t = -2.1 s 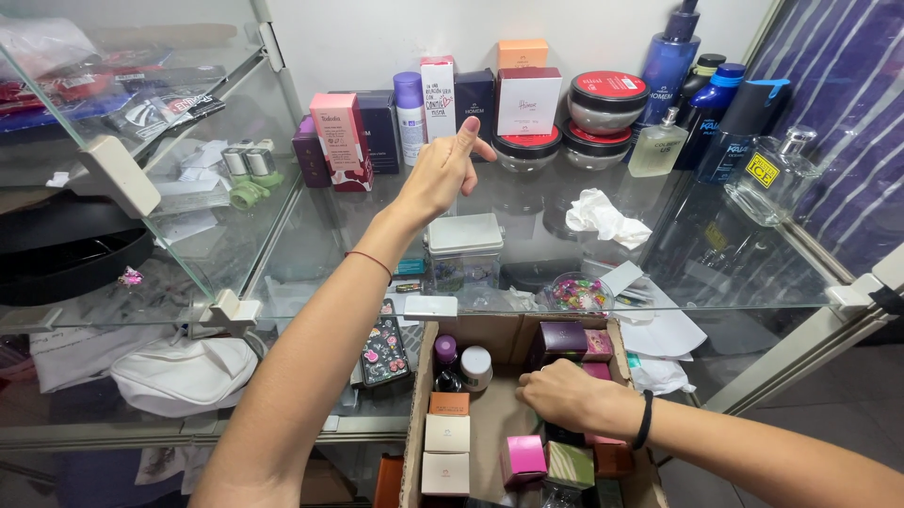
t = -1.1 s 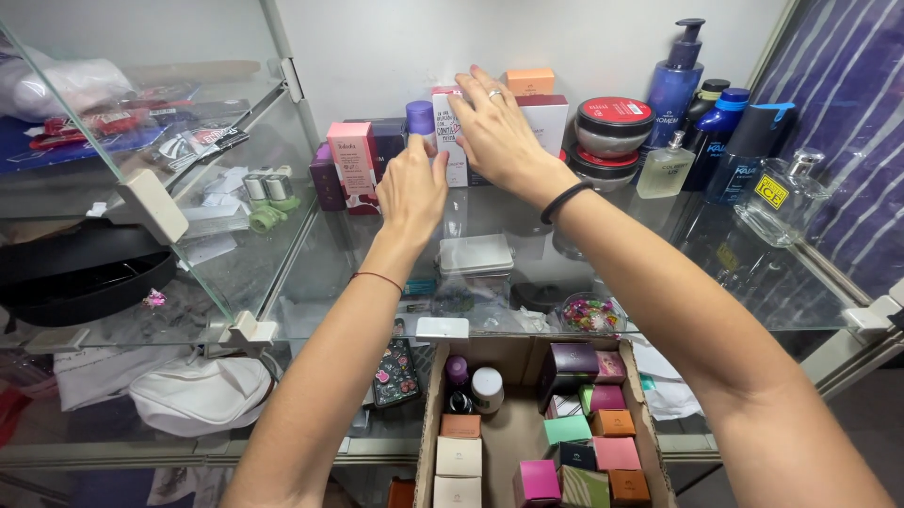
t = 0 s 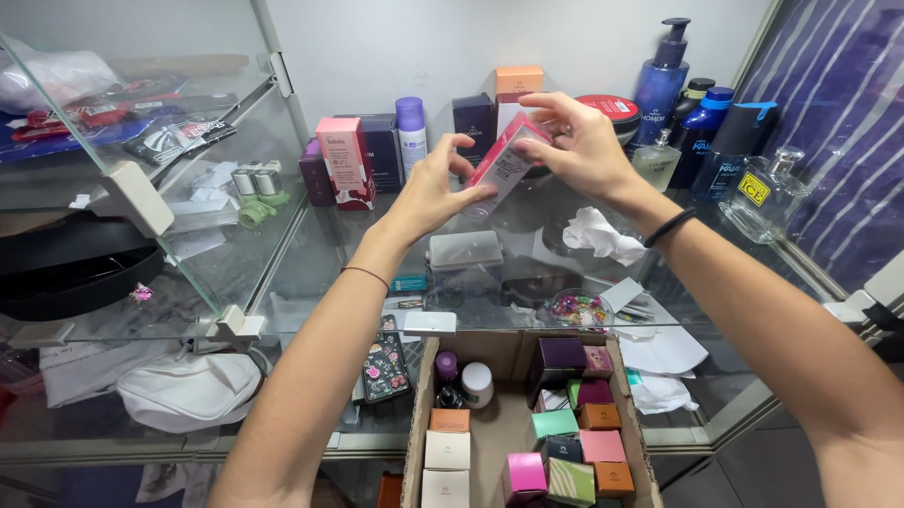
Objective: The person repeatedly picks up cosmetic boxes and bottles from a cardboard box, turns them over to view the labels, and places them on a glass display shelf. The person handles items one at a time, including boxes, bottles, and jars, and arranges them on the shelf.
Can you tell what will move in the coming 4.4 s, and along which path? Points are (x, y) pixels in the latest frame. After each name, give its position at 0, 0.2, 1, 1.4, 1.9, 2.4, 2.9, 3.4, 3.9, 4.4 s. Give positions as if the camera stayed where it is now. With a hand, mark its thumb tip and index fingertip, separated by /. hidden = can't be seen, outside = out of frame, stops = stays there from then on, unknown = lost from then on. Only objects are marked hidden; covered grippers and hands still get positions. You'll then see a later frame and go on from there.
tall red and white box: (506, 162) (522, 174) (522, 184) (520, 183) (515, 174) (513, 172) (516, 178) (516, 177) (527, 170) (572, 394)
left hand: (494, 197)/(473, 146) (493, 227)/(483, 179) (489, 230)/(486, 210) (508, 241)/(489, 170) (500, 204)/(496, 175) (503, 209)/(501, 191) (495, 209)/(492, 174) (496, 204)/(494, 174) (508, 202)/(503, 170) (475, 141)/(493, 177)
right hand: (517, 147)/(517, 99) (550, 147)/(548, 108) (563, 134)/(555, 124) (554, 144)/(550, 139) (549, 157)/(546, 120) (544, 161)/(543, 132) (562, 131)/(551, 145) (563, 134)/(552, 145) (544, 159)/(553, 113) (590, 416)/(590, 340)

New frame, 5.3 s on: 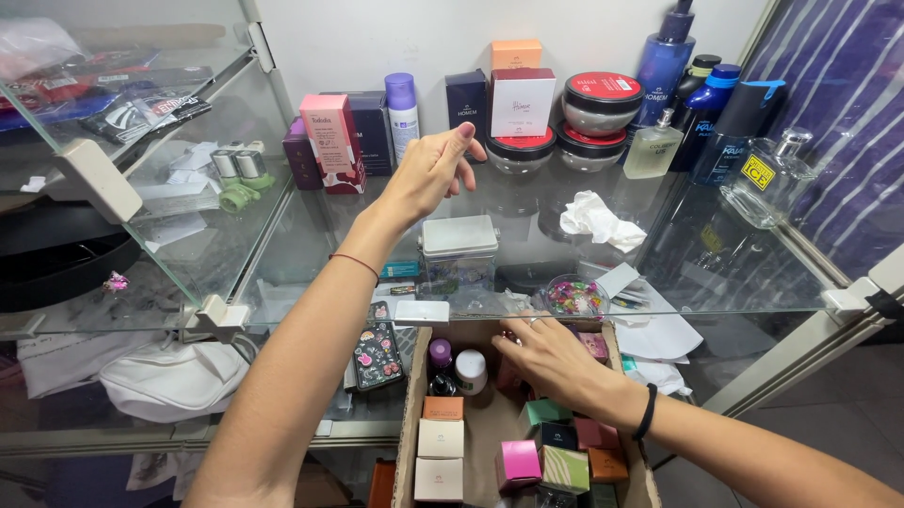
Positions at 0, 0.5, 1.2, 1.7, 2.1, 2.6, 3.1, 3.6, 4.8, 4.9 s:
pink box with cherry pattern: (333, 143) (333, 143) (334, 137) (467, 137) (481, 146) (503, 132) (500, 133) (499, 127) (492, 139) (494, 140)
left hand: (467, 122)/(484, 161) (464, 121)/(459, 130) (346, 140)/(320, 84) (476, 163)/(452, 90) (486, 184)/(471, 118) (476, 140)/(473, 136) (486, 159)/(475, 136) (483, 161)/(470, 115) (485, 174)/(468, 142) (485, 164)/(474, 141)
right hand: (511, 357)/(503, 343) (498, 381)/(484, 366) (484, 150)/(490, 154) (476, 169)/(476, 112) (496, 148)/(495, 104) (539, 103)/(529, 90) (541, 103)/(529, 97) (540, 106)/(534, 79) (518, 111)/(511, 99) (526, 103)/(513, 98)

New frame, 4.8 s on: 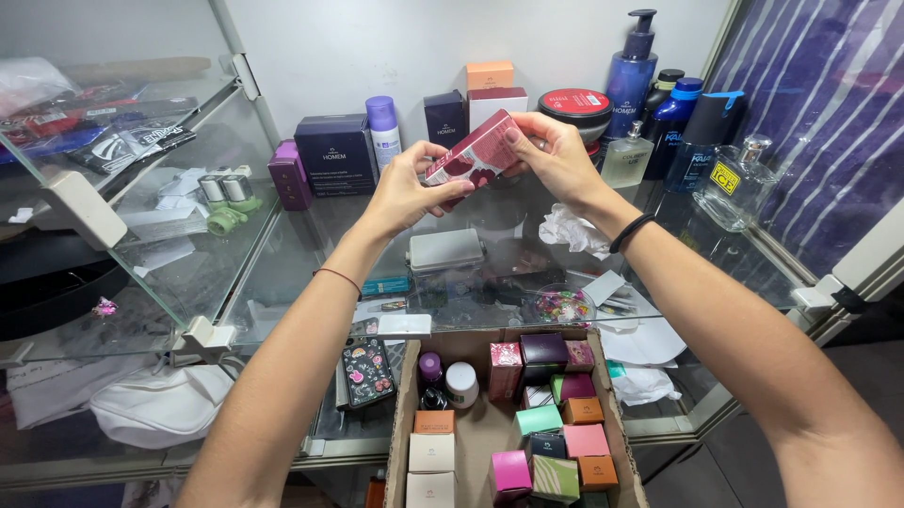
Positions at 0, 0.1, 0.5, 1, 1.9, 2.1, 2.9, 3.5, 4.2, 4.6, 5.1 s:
pink box with cherry pattern: (475, 157) (477, 157) (480, 158) (481, 160) (496, 403) (496, 397) (507, 399) (517, 401) stops
slim navy box: (445, 120) (445, 120) (445, 120) (445, 120) (445, 120) (445, 120) (445, 120) (449, 138) (450, 142) (457, 151) (492, 172)
left hand: (470, 190)/(453, 160) (469, 181)/(458, 159) (455, 153)/(463, 158) (456, 151)/(465, 159) (448, 153)/(453, 185) (447, 152)/(450, 185) (443, 150)/(444, 186) (441, 152)/(430, 185) (427, 154)/(419, 164) (463, 149)/(429, 127) (481, 219)/(469, 181)
right hand: (499, 129)/(493, 118) (506, 122)/(495, 117) (513, 118)/(497, 120) (497, 142)/(499, 116) (498, 416)/(483, 385) (498, 413)/(473, 391) (509, 429)/(496, 418) (461, 136)/(462, 112) (468, 138)/(454, 94) (466, 174)/(453, 140) (515, 160)/(515, 126)

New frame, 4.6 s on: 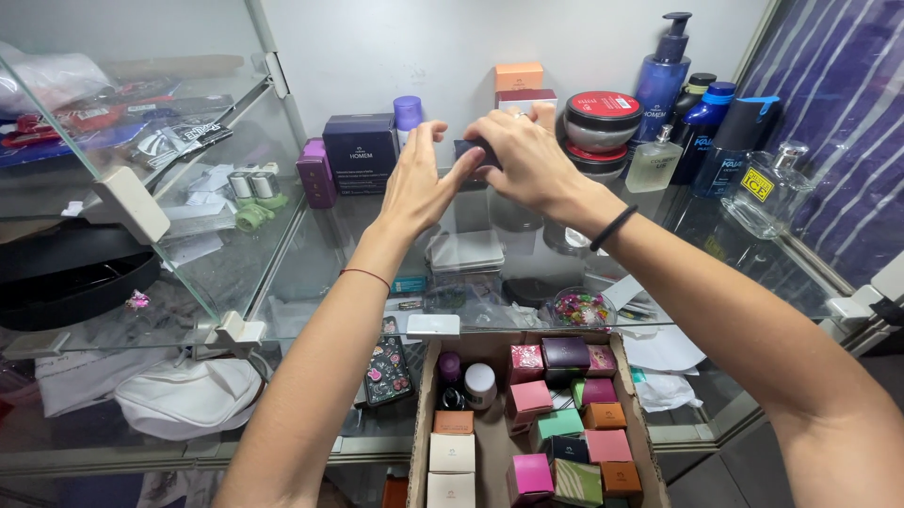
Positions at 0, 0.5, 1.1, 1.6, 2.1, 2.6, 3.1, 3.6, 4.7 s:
slim navy box: (475, 152) (508, 174) (512, 177) (511, 175) (502, 153) (503, 162) (510, 168) (534, 160) (502, 433)
left hand: (480, 151)/(445, 128) (496, 221)/(483, 183) (492, 215)/(483, 182) (495, 226)/(474, 172) (485, 156)/(482, 158) (498, 189)/(487, 172) (498, 184)/(495, 170) (453, 127)/(482, 171) (479, 150)/(481, 193)
right hand: (481, 175)/(468, 142) (531, 162)/(532, 128) (541, 146)/(538, 127) (544, 147)/(542, 121) (535, 165)/(534, 107) (538, 154)/(538, 123) (545, 142)/(544, 128) (579, 125)/(570, 115) (501, 453)/(503, 422)

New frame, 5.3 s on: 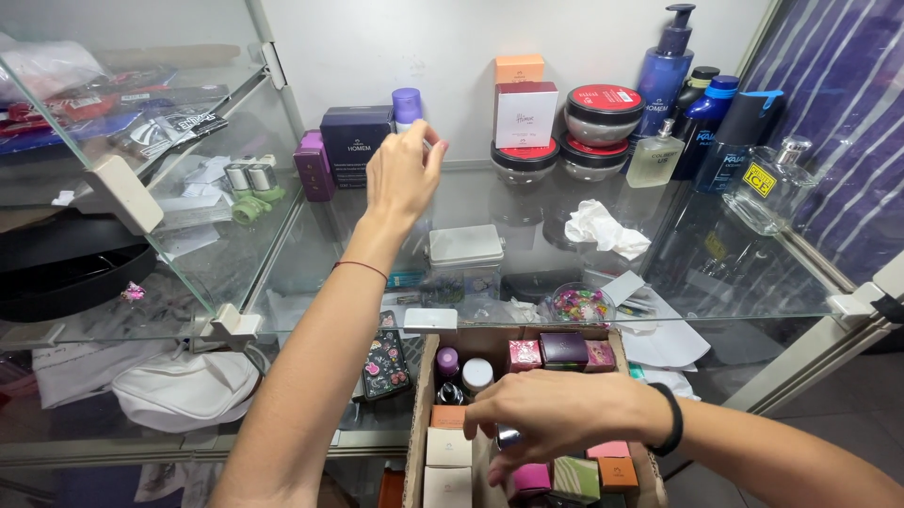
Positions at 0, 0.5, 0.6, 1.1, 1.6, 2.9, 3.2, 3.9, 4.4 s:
white bottle with purple cap: (408, 113) (415, 120) (416, 120) (456, 141) (499, 156) (507, 142) (500, 134) (514, 136) (510, 137)
left hand: (441, 144)/(431, 152) (426, 153)/(404, 94) (422, 145)/(408, 97) (468, 157)/(446, 89) (495, 192)/(472, 102) (486, 175)/(467, 148) (474, 145)/(474, 151) (493, 167)/(486, 156) (450, 118)/(479, 149)
right hand: (492, 482)/(476, 442) (479, 165)/(486, 172) (484, 162)/(491, 169) (489, 153)/(498, 127) (503, 158)/(507, 122) (535, 113)/(539, 120) (528, 133)/(524, 100) (543, 101)/(545, 112) (537, 115)/(540, 92)

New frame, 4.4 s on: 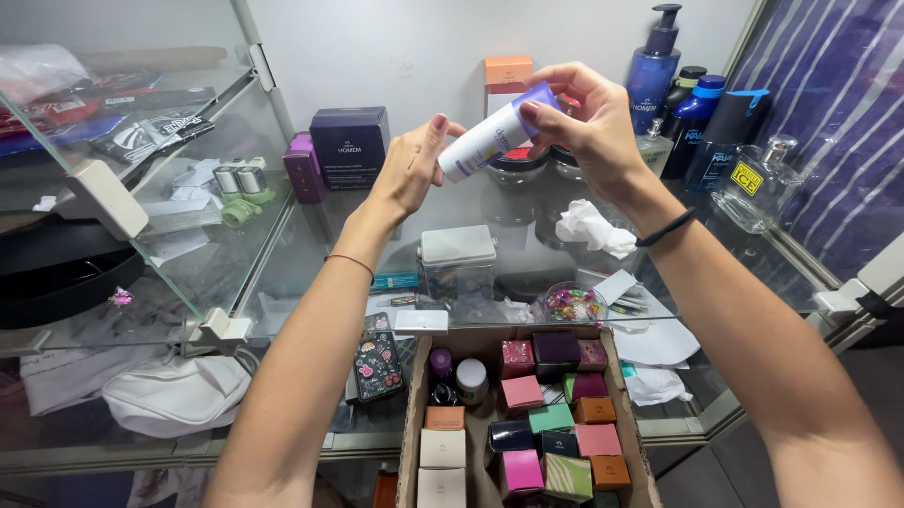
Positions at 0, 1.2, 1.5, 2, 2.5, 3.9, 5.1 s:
white bottle with purple cap: (497, 134) hidden hidden hidden (490, 397) stops
small purple box: (304, 168) (304, 168) (304, 168) (299, 170) (295, 172) (488, 194) (520, 137)
left hand: (438, 116)/(468, 146) (455, 127)/(464, 171) (437, 117)/(435, 151) (325, 170)/(299, 113) (306, 170)/(263, 105) (481, 143)/(468, 117) (513, 168)/(511, 122)
right hand: (525, 112)/(529, 89) (480, 409)/(489, 406) (483, 407)/(484, 404) (473, 433)/(473, 407) (466, 413)/(446, 398) (501, 177)/(489, 157) (559, 98)/(518, 115)

